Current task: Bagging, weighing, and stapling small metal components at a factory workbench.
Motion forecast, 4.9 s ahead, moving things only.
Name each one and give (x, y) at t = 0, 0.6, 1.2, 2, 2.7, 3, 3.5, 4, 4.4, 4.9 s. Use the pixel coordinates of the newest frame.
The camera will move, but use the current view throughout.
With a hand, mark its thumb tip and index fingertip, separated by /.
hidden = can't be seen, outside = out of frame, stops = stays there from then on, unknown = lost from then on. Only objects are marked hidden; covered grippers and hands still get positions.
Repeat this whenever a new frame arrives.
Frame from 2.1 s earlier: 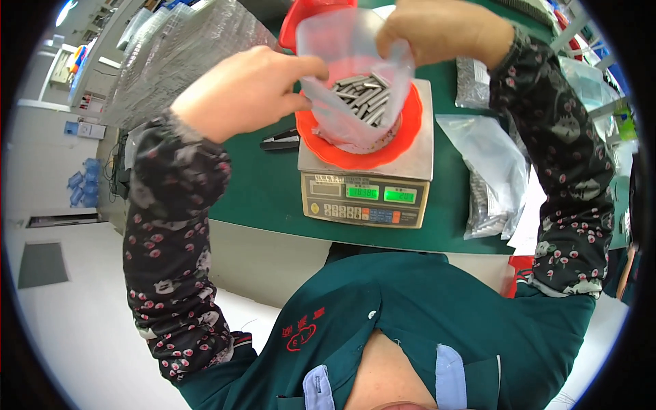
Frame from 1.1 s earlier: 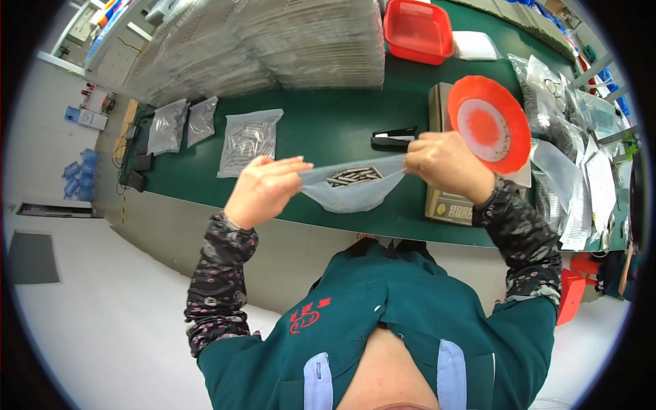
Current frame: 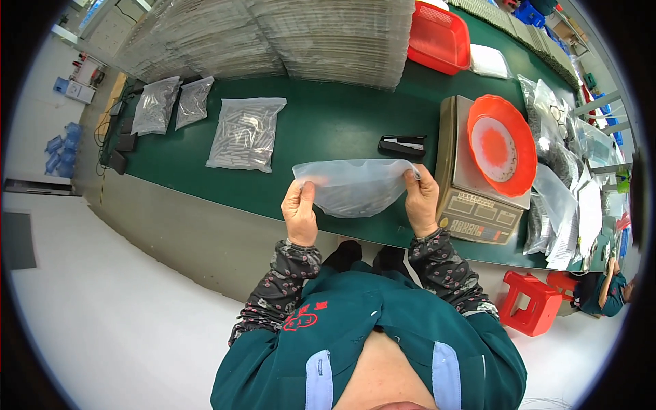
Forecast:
clear plastic bag of metal pins: (354, 188) (354, 187) (356, 185) (356, 191) (353, 193) (352, 192) (355, 201) (355, 201) (355, 191) (355, 192)
left hand: (315, 185)/(320, 178) (313, 179)/(319, 178) (314, 172)/(311, 180) (312, 171)/(314, 185) (303, 178)/(309, 183) (304, 174)/(312, 188) (311, 177)/(321, 185) (308, 179)/(314, 186) (303, 178)/(299, 172) (314, 192)/(313, 181)
right hand: (404, 171)/(399, 172) (409, 168)/(403, 168) (396, 164)/(399, 167) (396, 167)/(393, 175) (399, 172)/(396, 179) (395, 165)/(395, 172) (393, 173)/(389, 182) (395, 172)/(400, 185) (405, 169)/(409, 168) (408, 187)/(399, 166)

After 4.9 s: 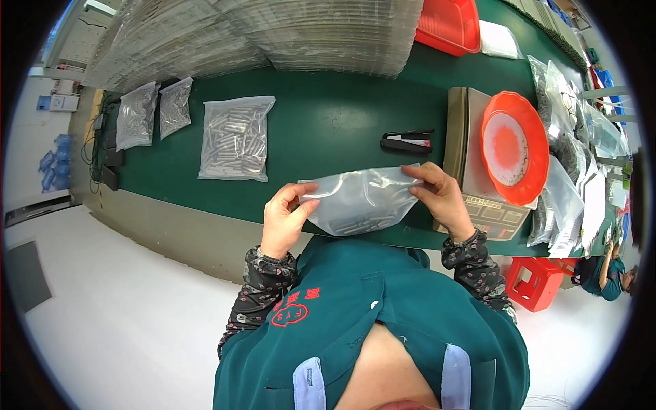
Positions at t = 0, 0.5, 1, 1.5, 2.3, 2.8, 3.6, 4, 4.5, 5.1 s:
black stapler: (407, 141) (407, 141) (407, 141) (407, 141) (407, 141) (407, 141) (438, 150) (421, 155) (405, 153) (389, 155)
left hand: (316, 203)/(314, 190) (313, 208)/(310, 199) (306, 201)/(308, 196) (311, 209)/(318, 197) (322, 208)/(320, 199) (372, 198)/(364, 194) (376, 193)/(368, 192) (379, 194)/(371, 188) (345, 191)/(340, 188) (324, 198)/(319, 192)
right hand: (415, 193)/(406, 171) (422, 200)/(416, 190) (417, 190)/(413, 183) (415, 201)/(403, 185) (411, 193)/(407, 187) (407, 185)/(403, 173) (425, 141)/(434, 138) (404, 145)/(419, 152) (388, 144)/(405, 149) (370, 145)/(388, 152)

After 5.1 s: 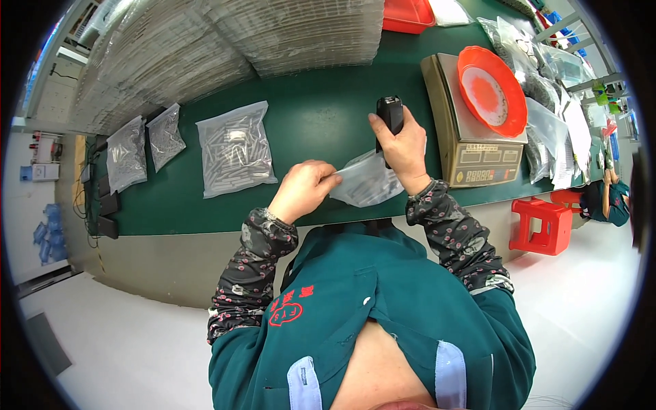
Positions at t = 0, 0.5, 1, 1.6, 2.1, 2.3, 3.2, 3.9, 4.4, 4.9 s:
clear plastic bag of metal pins: (367, 180) (373, 177) (381, 172) (378, 174) (349, 139) (337, 138) (274, 114) (270, 108) hidden hidden
black stapler: (390, 121) (361, 128) (329, 144) (389, 102) (399, 111) (399, 111) (399, 111) (399, 111) hidden hidden
flat sealed bag of metal pins: (236, 151) (236, 151) (236, 151) (236, 151) (236, 151) (236, 151) (212, 117) hidden hidden hidden
left hand: (338, 181)/(331, 178) (334, 183)/(330, 179) (319, 185)/(315, 181) (367, 214)/(347, 172) (347, 155)/(327, 149) (324, 149)/(308, 145) (259, 165)/(243, 129) (306, 127)/(298, 104) (580, 163)/(591, 157) (599, 146)/(605, 141)
right hand: (370, 117)/(386, 122) (339, 130)/(356, 129) (308, 140)/(326, 141) (388, 115)/(399, 96) (379, 158)/(392, 132) (352, 147)/(373, 131) (304, 151)/(304, 119) (541, 187)/(539, 183) (569, 231)/(568, 228) (590, 202)/(589, 198)

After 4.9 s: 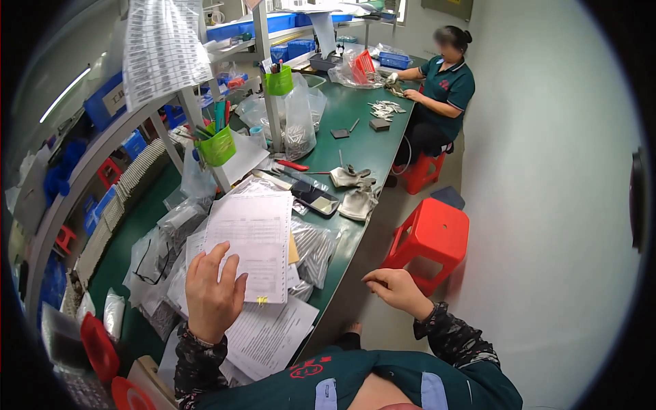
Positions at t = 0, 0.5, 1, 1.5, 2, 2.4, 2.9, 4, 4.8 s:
clear plastic bag of metal pins: (297, 125) (297, 125) (297, 125) (298, 124) (301, 128) (311, 131) (348, 124) outside hidden
clear plastic bag of metal pins: hidden (314, 95) (314, 95) (305, 102) (331, 90) (374, 91) (382, 117) outside outside
left hand: (242, 278)/(236, 259) (288, 194)/(285, 172) (310, 139)/(301, 117) (318, 137)/(304, 142) (304, 135)/(300, 144) (303, 120)/(304, 132) (361, 127)/(359, 141) outside unknown
right hand: (374, 282)/(369, 277) (371, 168)/(364, 162) (308, 111)/(307, 103) (298, 116)/(306, 123) (324, 92)/(330, 102) (376, 92)/(384, 102) (406, 108)/(402, 110) outside outside

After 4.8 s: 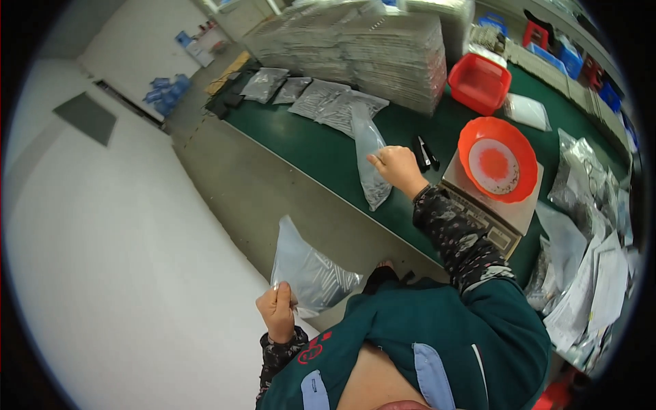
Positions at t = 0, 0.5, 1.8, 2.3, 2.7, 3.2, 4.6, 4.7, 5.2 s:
clear plastic bag of metal pins: (311, 273) (327, 167) (510, 153) (509, 137) (519, 139) (510, 137) stops
left hand: (281, 284)/(291, 306) (280, 169)/(266, 193) (488, 159)/(492, 151) (480, 104)/(486, 102) (488, 111)/(505, 100) (367, 92)/(383, 70) (310, 151)/(314, 144) (311, 150)/(314, 143) (307, 145)/(311, 138)
right hand: (368, 162)/(383, 166) (363, 181)/(354, 117) (538, 155)/(539, 146) (542, 158)/(541, 155) (558, 154)/(556, 141) (591, 125)/(591, 122) (506, 180)/(503, 148) (507, 178)/(503, 148) (514, 157)/(507, 142)

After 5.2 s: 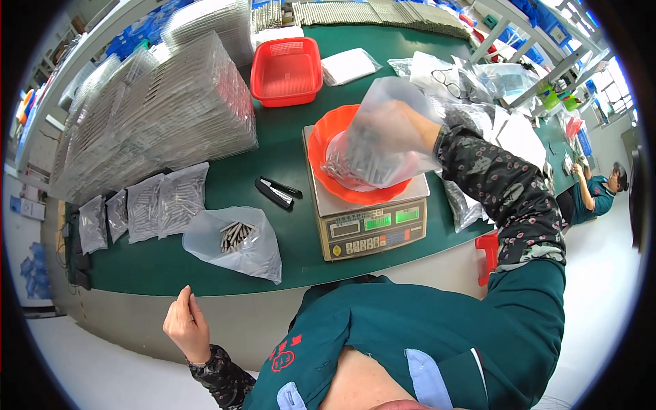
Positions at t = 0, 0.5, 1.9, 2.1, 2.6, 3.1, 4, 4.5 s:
handful of metal pins: (371, 149) (459, 100) hidden hidden hidden hidden hidden hidden
handful of metal pins: hidden hidden hidden hidden hidden hidden (407, 119) (481, 202)
partly filled clear bag of metal pins: (461, 202) (461, 202) (449, 165) (455, 167) (458, 187) stops
left hand: (188, 297)/(185, 290) (210, 292)/(208, 281) (467, 208)/(466, 202) (467, 208)/(473, 191) (393, 268)/(398, 251) (334, 304)/(330, 294) (345, 291)/(345, 284) (358, 287)/(360, 280)
right hand: (376, 139)/(359, 129) (450, 85)/(445, 78) (442, 162)/(439, 154) (448, 156)/(440, 150) (417, 131)/(406, 127) (360, 168)/(345, 145) (401, 121)/(404, 127) (477, 197)/(477, 204)

